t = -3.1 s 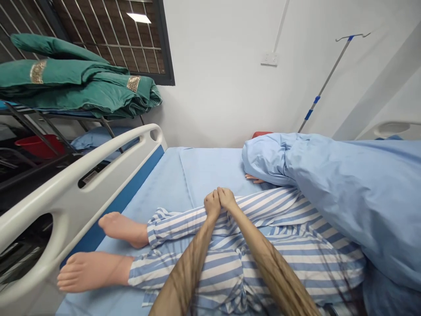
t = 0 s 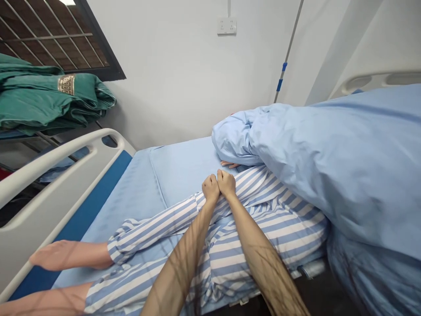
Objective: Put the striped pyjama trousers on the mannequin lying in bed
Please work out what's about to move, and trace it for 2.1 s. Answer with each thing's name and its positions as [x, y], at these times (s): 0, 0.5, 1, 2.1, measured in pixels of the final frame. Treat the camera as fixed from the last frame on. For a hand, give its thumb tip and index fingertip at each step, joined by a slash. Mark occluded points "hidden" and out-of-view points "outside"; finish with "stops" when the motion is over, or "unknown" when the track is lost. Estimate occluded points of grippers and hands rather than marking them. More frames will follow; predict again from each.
left hand: [212, 175]/[218, 183] [216, 170]/[222, 178] [223, 173]/[228, 178] [234, 167]/[237, 174]
right hand: [219, 170]/[217, 178] [222, 167]/[222, 177] [227, 165]/[227, 173] [238, 162]/[235, 169]

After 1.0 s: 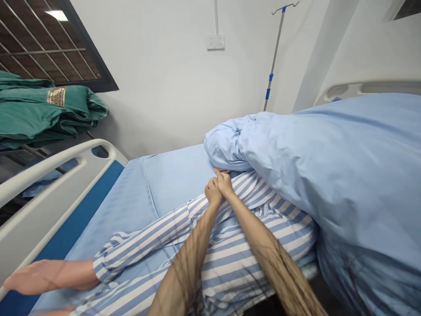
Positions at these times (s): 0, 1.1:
left hand: [215, 179]/[220, 184] [225, 174]/[229, 180]
right hand: [218, 171]/[218, 180] [229, 168]/[226, 176]

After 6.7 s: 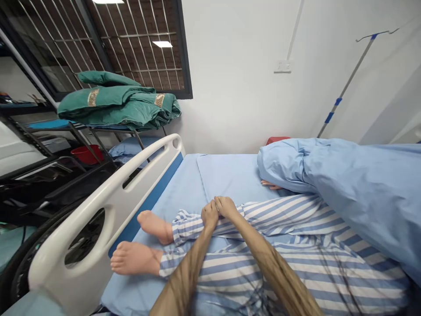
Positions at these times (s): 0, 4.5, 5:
left hand: [212, 201]/[217, 207] [269, 188]/[272, 194] [280, 190]/[280, 194]
right hand: [215, 200]/[215, 207] [276, 184]/[270, 190] [287, 182]/[279, 186]

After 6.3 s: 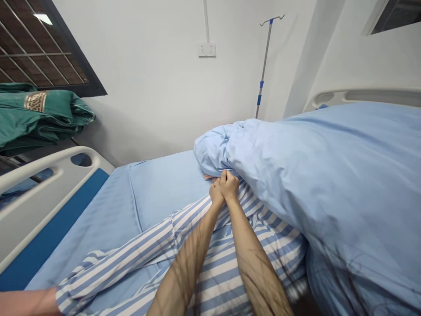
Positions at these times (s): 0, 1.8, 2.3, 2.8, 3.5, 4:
blue and white striped pyjama trousers: [197, 251] [185, 268] [177, 287] [180, 286] [184, 262] [179, 279]
right hand: [224, 172]/[220, 180] [119, 277]/[124, 288] outside outside [100, 310]/outside [101, 310]/outside

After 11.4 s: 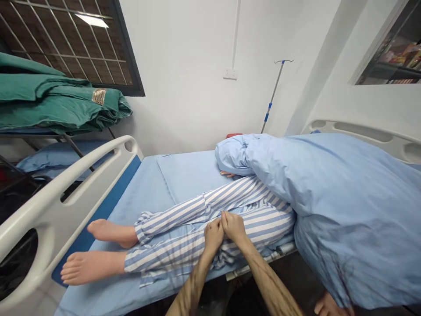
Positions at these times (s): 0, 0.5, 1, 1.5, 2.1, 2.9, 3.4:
left hand: [220, 220]/[222, 228] [238, 208]/[234, 218] [234, 213]/[237, 223] [248, 208]/[246, 217] [245, 207]/[250, 216] [251, 202]/[256, 212] [257, 206]/[261, 215]
right hand: [223, 214]/[222, 222] [240, 206]/[236, 219] [236, 209]/[235, 219] [251, 205]/[251, 216] [246, 206]/[249, 215] [257, 198]/[257, 210] [262, 199]/[263, 210]

